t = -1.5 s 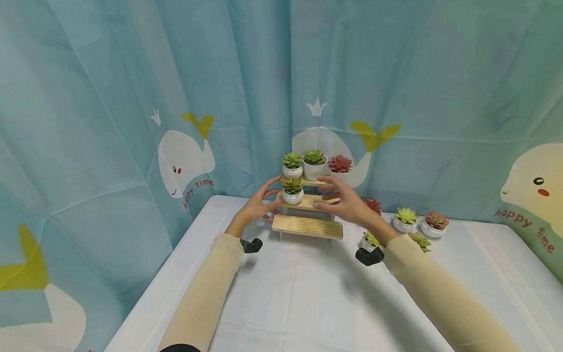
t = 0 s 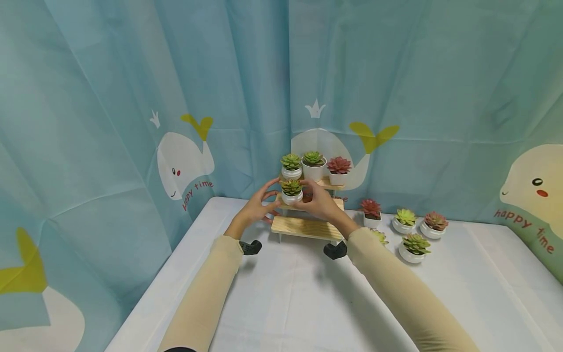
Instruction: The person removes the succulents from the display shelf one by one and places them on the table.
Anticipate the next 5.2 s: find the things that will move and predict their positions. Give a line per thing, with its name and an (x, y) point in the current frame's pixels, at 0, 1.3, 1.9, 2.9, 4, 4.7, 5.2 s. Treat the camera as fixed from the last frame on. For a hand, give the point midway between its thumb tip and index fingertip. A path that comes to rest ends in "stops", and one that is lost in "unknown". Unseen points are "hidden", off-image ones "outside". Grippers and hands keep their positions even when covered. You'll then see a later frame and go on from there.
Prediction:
green succulent with reddish tips in round white pot: (292, 192) (292, 192) (292, 191) (299, 188) (332, 197) (387, 203) (432, 219)
right hand: (295, 193) (294, 192) (294, 192) (301, 189) (333, 197) (391, 204) (436, 219)

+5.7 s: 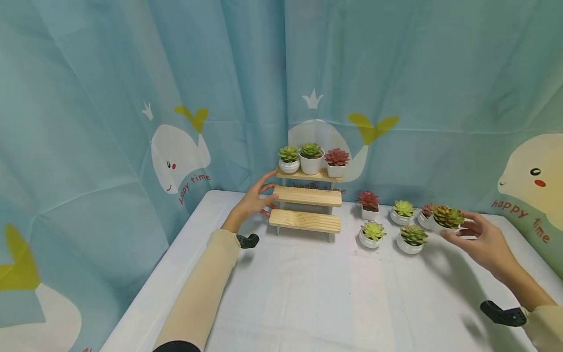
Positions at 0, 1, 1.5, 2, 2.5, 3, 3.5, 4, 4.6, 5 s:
green succulent with reddish tips in round white pot: (446, 221) (444, 238) stops
right hand: (452, 224) (450, 240) (449, 241) (450, 241) (450, 241) (450, 240) (454, 230) (449, 203) (438, 186) (419, 176)

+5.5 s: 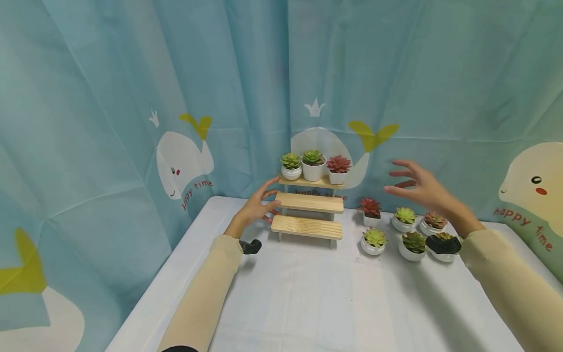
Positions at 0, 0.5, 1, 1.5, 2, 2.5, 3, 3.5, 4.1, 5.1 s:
red succulent in square white pot: (339, 169) (339, 169) (339, 169) (338, 170) (338, 170) (339, 170) (339, 170) (341, 170) (349, 174) (370, 202)
right hand: (389, 174) (364, 173) (350, 171) (343, 169) (341, 168) (341, 169) (342, 169) (343, 169) (352, 173) (373, 201)

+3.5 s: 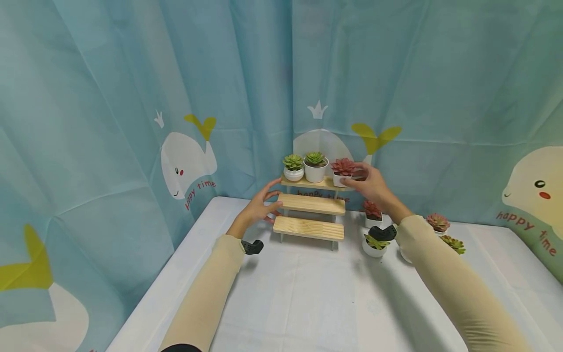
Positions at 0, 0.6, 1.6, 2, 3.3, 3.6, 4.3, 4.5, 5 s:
red succulent in square white pot: (343, 172) (351, 176) (372, 203) (380, 218) (384, 263) (381, 269) (380, 274) stops
right hand: (345, 171) (354, 175) (375, 203) (385, 219) (387, 265) (384, 271) (381, 278) stops

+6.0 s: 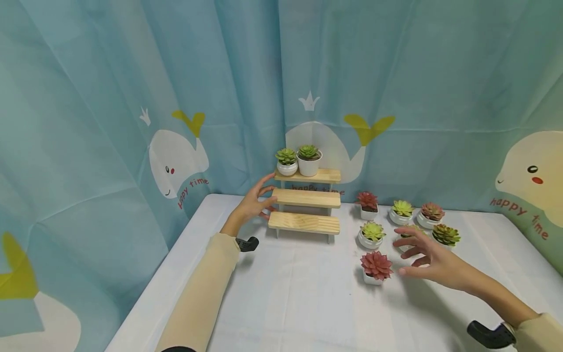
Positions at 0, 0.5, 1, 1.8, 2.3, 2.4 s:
right hand: (397, 249) (402, 230) (394, 209) (361, 167) (334, 157) (329, 156)

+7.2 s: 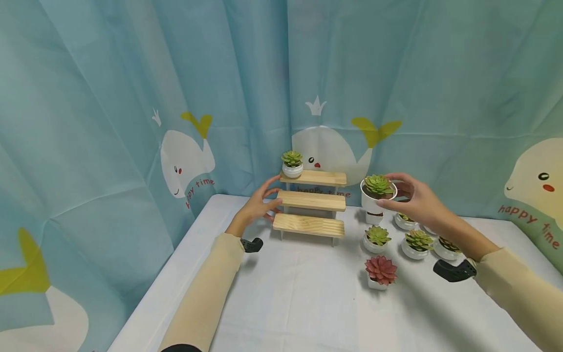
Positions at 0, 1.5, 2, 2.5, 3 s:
green succulent in tall white pot: (377, 194) (435, 258) (431, 273) (431, 279) (431, 279)
right hand: (382, 190) (440, 258) (437, 271) (435, 277) (436, 277)

